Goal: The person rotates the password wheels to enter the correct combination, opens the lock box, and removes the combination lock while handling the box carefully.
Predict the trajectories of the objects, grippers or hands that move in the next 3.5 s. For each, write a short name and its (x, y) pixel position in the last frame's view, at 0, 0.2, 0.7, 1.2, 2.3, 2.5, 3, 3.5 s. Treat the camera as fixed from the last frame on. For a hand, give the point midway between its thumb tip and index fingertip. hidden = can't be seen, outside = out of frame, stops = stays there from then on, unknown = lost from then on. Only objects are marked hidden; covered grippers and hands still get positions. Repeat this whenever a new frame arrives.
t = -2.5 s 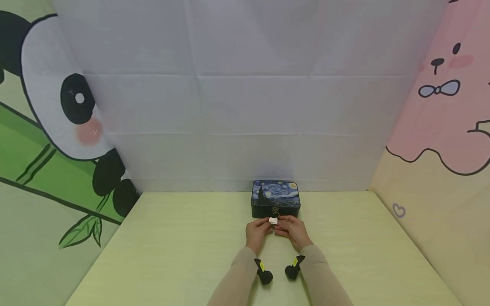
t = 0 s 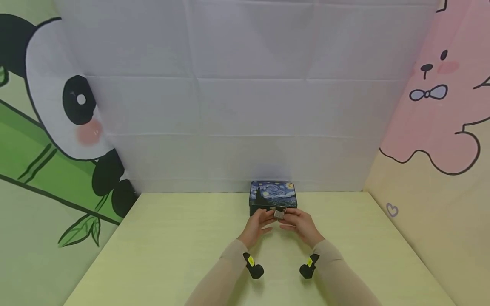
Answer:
small silver combination padlock: (279, 213) (281, 214) (287, 219) (296, 230) (309, 272) (308, 277) (308, 291) hidden
left hand: (263, 209) (264, 208) (269, 212) (278, 222) (290, 263) (291, 269) (290, 285) unknown
right hand: (277, 212) (278, 212) (284, 215) (293, 224) (302, 265) (302, 272) (299, 289) unknown

